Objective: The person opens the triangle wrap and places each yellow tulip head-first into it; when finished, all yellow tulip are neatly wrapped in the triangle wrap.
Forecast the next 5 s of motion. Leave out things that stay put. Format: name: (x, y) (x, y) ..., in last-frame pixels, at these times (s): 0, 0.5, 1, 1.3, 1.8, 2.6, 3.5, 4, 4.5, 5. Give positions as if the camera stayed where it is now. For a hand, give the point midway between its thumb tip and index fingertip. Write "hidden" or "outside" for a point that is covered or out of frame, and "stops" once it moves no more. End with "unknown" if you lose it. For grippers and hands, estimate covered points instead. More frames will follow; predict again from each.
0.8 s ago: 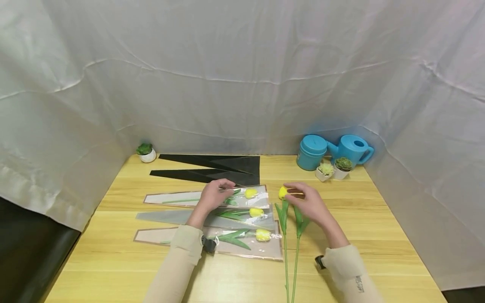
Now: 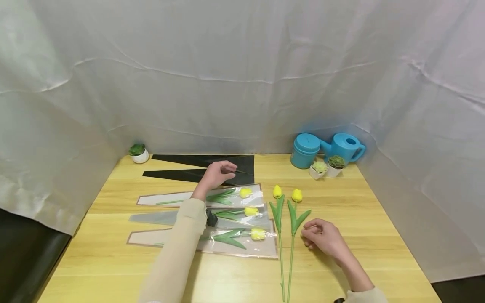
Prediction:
yellow tulip: (293, 233) (290, 230) (287, 224) (289, 222) (292, 220) stops
left hand: (237, 172) (240, 179) (239, 180) (239, 178) (239, 179) (237, 177) (237, 176) (238, 176) (248, 178) (246, 181)
right hand: (304, 230) (294, 226) (292, 220) stops

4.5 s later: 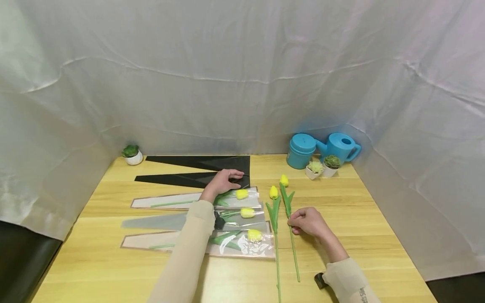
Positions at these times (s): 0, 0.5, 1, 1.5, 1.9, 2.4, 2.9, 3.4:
yellow tulip: (289, 219) (290, 218) (290, 218) (290, 219) (292, 214) (297, 197) (295, 189) (302, 174)
right hand: (291, 223) (291, 223) (291, 223) (291, 223) (293, 218) (299, 201) (297, 190) (300, 178)

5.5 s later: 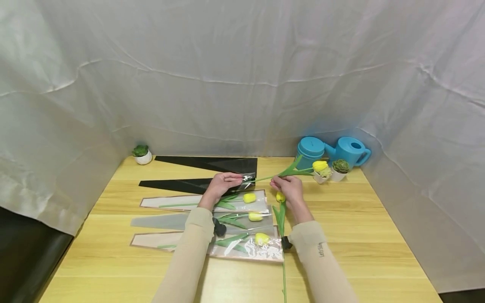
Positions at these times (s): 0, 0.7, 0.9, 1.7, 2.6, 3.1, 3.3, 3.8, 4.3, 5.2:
yellow tulip: (282, 174) (272, 176) (269, 176) (268, 186) (266, 186) (266, 187) (266, 187) (266, 185) (260, 182) (248, 183)
black triangle wrap: (202, 185) (203, 185) (205, 186) (206, 186) (206, 186) (206, 187) (206, 186) (206, 186) (210, 186) (215, 185)
left hand: (243, 179) (247, 179) (250, 179) (250, 182) (250, 182) (250, 181) (250, 181) (250, 180) (253, 180) (259, 180)
right hand: (275, 177) (267, 179) (264, 178) (283, 181) (295, 181) (295, 185) (296, 183) (296, 181) (289, 180) (276, 181)

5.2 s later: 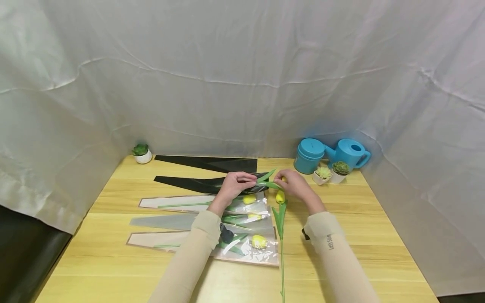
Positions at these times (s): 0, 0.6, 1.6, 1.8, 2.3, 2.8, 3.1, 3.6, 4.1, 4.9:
yellow tulip: (248, 183) (245, 184) (244, 185) (244, 185) (241, 185) (239, 185) stops

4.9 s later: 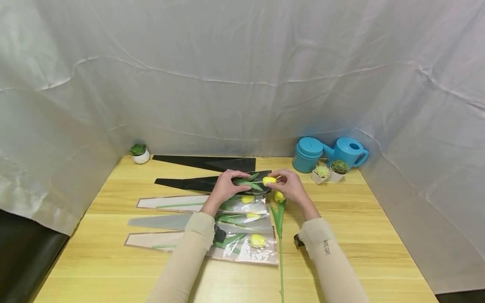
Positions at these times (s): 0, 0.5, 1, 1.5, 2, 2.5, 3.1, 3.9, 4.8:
yellow tulip: (235, 184) (235, 185) (231, 185) (227, 186) (224, 186) (216, 187) stops
black triangle wrap: (215, 184) (214, 186) (213, 186) (212, 186) (211, 186) (205, 187) stops
left hand: (252, 182) (251, 184) (250, 183) (251, 182) (250, 181) (246, 179) (243, 183) (244, 183) (234, 162)
right hand: (268, 180) (269, 181) (270, 181) (267, 180) (265, 177) (265, 179) (261, 183) (262, 184) (291, 206)

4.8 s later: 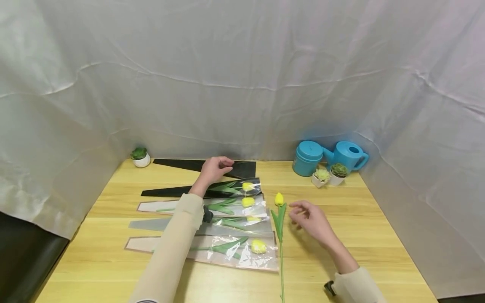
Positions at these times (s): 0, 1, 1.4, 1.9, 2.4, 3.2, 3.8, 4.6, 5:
yellow tulip: (280, 242) (281, 242) (286, 234) stops
black triangle wrap: (208, 167) (205, 171) (205, 172) (200, 177) (198, 177) (195, 179) stops
right hand: (291, 210) (283, 239) (288, 231) stops

